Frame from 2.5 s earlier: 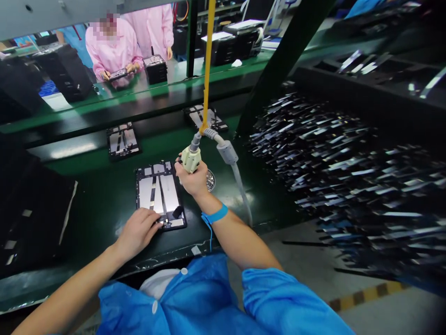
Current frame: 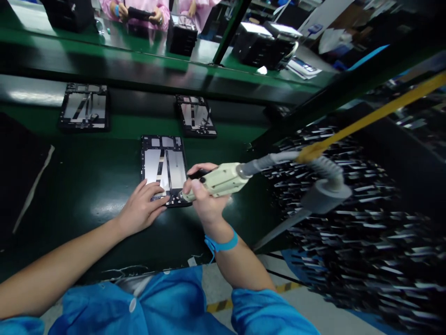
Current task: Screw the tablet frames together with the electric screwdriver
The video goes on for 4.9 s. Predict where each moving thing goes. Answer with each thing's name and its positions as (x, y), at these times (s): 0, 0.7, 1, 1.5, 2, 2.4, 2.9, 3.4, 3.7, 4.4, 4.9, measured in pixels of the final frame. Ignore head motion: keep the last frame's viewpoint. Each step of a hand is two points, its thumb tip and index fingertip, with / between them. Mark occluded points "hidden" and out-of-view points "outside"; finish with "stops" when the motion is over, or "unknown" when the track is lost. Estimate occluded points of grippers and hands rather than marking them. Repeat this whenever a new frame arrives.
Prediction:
cream electric screwdriver: (220, 181) (197, 190) (225, 179) (234, 159) (234, 157) (205, 184) (194, 189) (192, 188) (235, 175) (229, 171) (224, 171)
open black tablet frame: (164, 171) (172, 168) (181, 167) (181, 168) (174, 167) (152, 170) (149, 168) (181, 176) hidden (251, 154) (226, 123)
open black tablet frame: (195, 115) (195, 115) (195, 115) (195, 115) (195, 115) (195, 115) (195, 115) (195, 115) (195, 115) (195, 115) (146, 108)
left hand: (163, 206)/(169, 199) (161, 206)/(169, 201) (161, 206)/(168, 200) (161, 206)/(168, 200) (162, 206)/(169, 200) (164, 209)/(169, 195) (164, 208)/(169, 197) (161, 206)/(165, 197) (144, 224)/(153, 218) (161, 160)/(165, 154) (127, 109)/(118, 106)
right hand: (195, 176)/(200, 168) (170, 192)/(175, 182) (194, 174)/(199, 167) (212, 155)/(217, 152) (214, 154)/(220, 151) (177, 183)/(183, 173) (166, 190)/(170, 179) (167, 192)/(171, 181) (209, 175)/(213, 167) (209, 169)/(210, 165) (208, 171)/(210, 166)

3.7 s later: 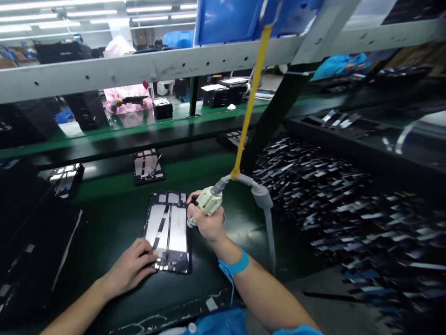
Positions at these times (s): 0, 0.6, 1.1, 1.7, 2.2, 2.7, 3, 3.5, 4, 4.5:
cream electric screwdriver: (208, 201) (205, 198) (202, 199) (202, 197) (206, 191) (205, 193) (206, 193) (206, 192) (207, 193) (210, 192)
open black tablet frame: (168, 232) (190, 186) (169, 174) stops
open black tablet frame: (148, 166) (148, 166) (139, 168) (124, 173) (165, 234) (175, 241) (177, 237) (176, 235) (175, 233) (170, 230)
left hand: (152, 266)/(160, 259) (161, 203)/(164, 196) (130, 169)/(124, 169) (108, 179)/(107, 176) (134, 244)/(133, 234) (172, 250)/(174, 251) (163, 270)/(168, 268) (158, 278)/(172, 270) (162, 277)/(172, 270) (161, 271)/(168, 265)
right hand: (188, 205)/(191, 198) (190, 200)/(190, 197) (189, 202)/(190, 198) (191, 200)/(192, 199) (193, 195)/(195, 193) stops

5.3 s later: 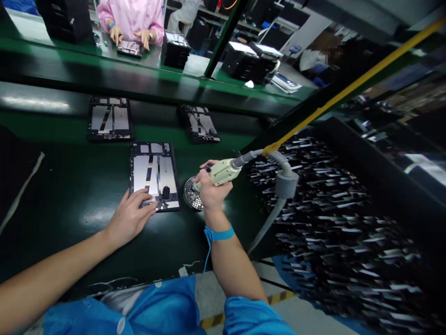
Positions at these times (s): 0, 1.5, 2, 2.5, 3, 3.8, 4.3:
cream electric screwdriver: (221, 172) (190, 189) (222, 171) (222, 171) (223, 172) (213, 183) (186, 186)
left hand: (152, 209)/(157, 205) (155, 205)/(161, 200) (153, 205)/(160, 201) (154, 205)/(159, 201) (154, 205)/(159, 201) (157, 207)/(162, 197) (157, 208)/(162, 198)
right hand: (201, 170)/(206, 165) (167, 188)/(171, 180) (202, 168)/(206, 165) (203, 168)/(208, 164) (203, 168)/(208, 165) (187, 178)/(194, 170) (162, 186)/(169, 176)

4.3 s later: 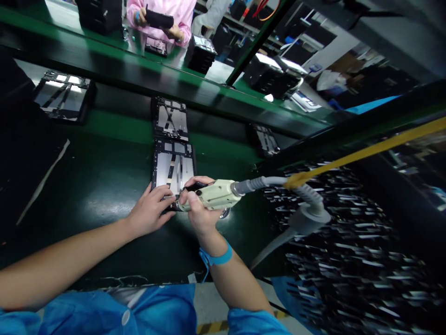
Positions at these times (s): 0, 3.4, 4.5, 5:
cream electric screwdriver: (215, 195) (241, 176) (240, 183) (242, 183)
open black tablet frame: (174, 173) (192, 124) stops
open black tablet frame: (171, 117) (184, 225) (211, 229) (212, 228)
left hand: (172, 211)/(178, 202) (146, 193)/(142, 176) (166, 253)/(173, 239) (156, 246)/(170, 247)
right hand: (188, 192)/(196, 182) (227, 177)/(225, 171) (221, 181)/(225, 176) (223, 181)/(226, 176)

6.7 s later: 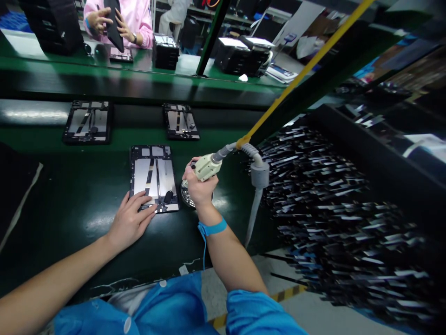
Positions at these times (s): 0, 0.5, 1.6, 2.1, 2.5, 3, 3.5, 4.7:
cream electric screwdriver: (206, 167) (208, 179) (218, 172) (206, 168) (205, 169) (216, 173) (188, 188) (179, 193)
open black tablet frame: (153, 179) (134, 176) (141, 174) (152, 175) (153, 175) (140, 174) (117, 174) (110, 175)
right hand: (186, 167)/(192, 161) (182, 177)/(188, 169) (191, 170)/(196, 164) (186, 168)/(191, 163) (185, 168)/(191, 162) (190, 171)/(195, 166) (160, 191)/(165, 180) (150, 195)/(154, 185)

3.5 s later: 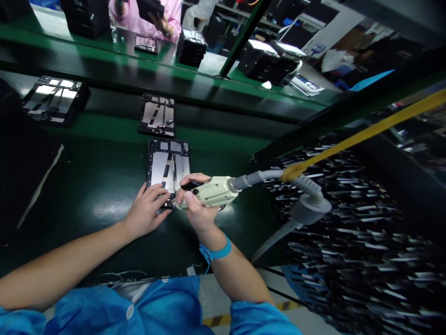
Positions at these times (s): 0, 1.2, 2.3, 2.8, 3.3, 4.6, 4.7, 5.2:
cream electric screwdriver: (213, 192) (200, 195) (211, 194) (209, 178) (232, 160) stops
open black tablet frame: (169, 171) (161, 171) (245, 118) (215, 139) stops
open black tablet frame: (157, 114) (157, 114) (157, 114) (157, 114) (143, 102) (187, 217) stops
left hand: (168, 208)/(173, 198) (166, 208)/(171, 198) (178, 165)/(182, 157) unknown
right hand: (185, 191)/(190, 180) (172, 194)/(177, 183) (189, 193)/(196, 182) (197, 178)/(205, 169) (248, 170)/(242, 165) (221, 191)/(216, 192) stops

